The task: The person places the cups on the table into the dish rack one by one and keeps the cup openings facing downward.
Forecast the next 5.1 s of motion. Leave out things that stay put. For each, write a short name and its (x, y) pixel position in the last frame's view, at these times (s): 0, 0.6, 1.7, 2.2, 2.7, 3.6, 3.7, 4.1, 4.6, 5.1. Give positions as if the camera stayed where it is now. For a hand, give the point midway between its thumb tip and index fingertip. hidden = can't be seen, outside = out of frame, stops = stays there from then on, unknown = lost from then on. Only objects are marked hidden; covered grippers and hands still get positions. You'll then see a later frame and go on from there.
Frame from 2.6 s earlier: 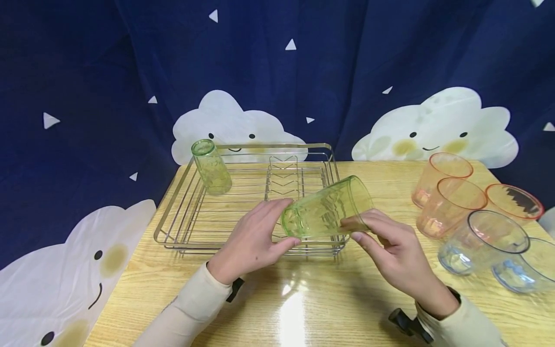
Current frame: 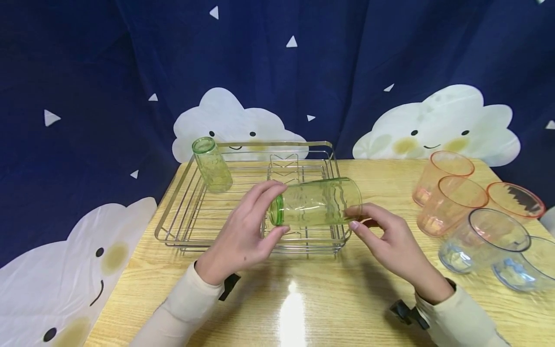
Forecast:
green plastic cup: (316, 202) (293, 190) (259, 175) (249, 175) (245, 173) stops
left hand: (289, 207) (275, 195) (245, 175) (240, 173) (237, 168) (240, 162) stops

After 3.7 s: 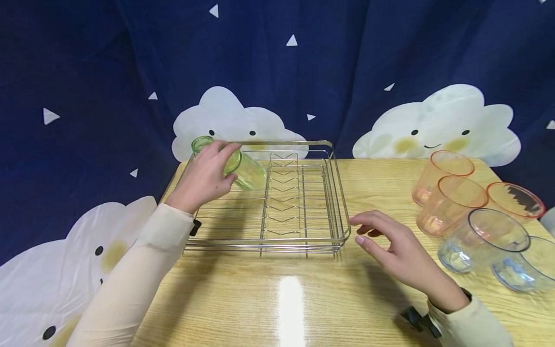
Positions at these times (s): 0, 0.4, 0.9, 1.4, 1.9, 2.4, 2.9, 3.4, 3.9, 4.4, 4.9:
left hand: (240, 160) (243, 160) (242, 162) (242, 160) (244, 154) (246, 150) (245, 148) (246, 146) (246, 146) (246, 144) (247, 141)

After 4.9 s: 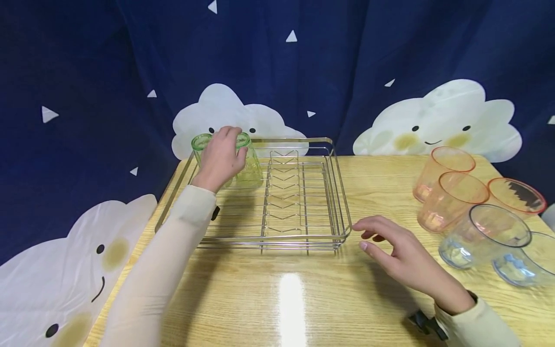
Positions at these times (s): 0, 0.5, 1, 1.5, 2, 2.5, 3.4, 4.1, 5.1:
left hand: (247, 139) (259, 152) (261, 159) (261, 165) (265, 180) (267, 193) (277, 215) stops
right hand: (359, 235) (359, 236) (359, 236) (359, 237) (360, 237) (363, 236) (368, 235) (376, 232) (452, 204)

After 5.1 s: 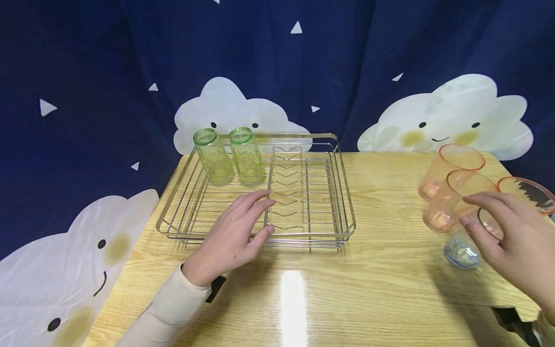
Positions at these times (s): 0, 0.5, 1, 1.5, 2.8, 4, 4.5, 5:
clear blue plastic cup: (482, 239) (482, 239) (486, 236) (487, 236) (487, 239) (474, 239) (466, 240) (462, 225)
right hand: (462, 204) (488, 206) (481, 214) (480, 223) (478, 229) (463, 227) (459, 230) (463, 226)

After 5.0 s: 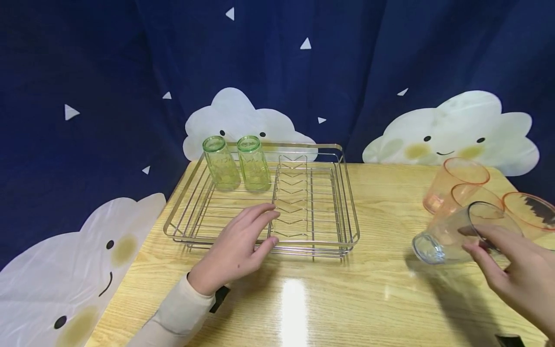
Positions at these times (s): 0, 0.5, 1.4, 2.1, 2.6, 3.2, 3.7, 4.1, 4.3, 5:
clear blue plastic cup: (465, 235) (459, 227) (439, 215) (411, 212) (393, 212) (381, 211) (366, 215) (356, 219) (355, 220) (344, 225)
right hand: (467, 237) (467, 231) (447, 219) (430, 215) (411, 216) (407, 218) (393, 222) (383, 225) (383, 225) (373, 230)

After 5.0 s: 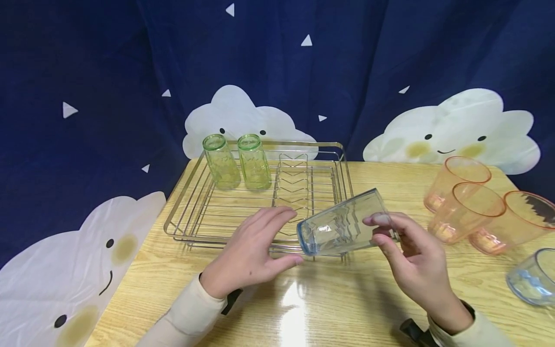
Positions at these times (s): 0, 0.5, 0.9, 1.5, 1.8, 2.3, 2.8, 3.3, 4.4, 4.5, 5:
clear blue plastic cup: (345, 225) (339, 226) (339, 227) (335, 227) (334, 225) (334, 224) (334, 222) (327, 221) (285, 198) (279, 195) (255, 184)
left hand: (302, 234) (305, 238) (307, 238) (303, 232) (302, 230) (304, 228) (302, 226) (297, 225) (261, 203) (255, 200) (236, 185)
right hand: (375, 229) (371, 231) (370, 233) (367, 235) (366, 234) (367, 234) (365, 236) stops

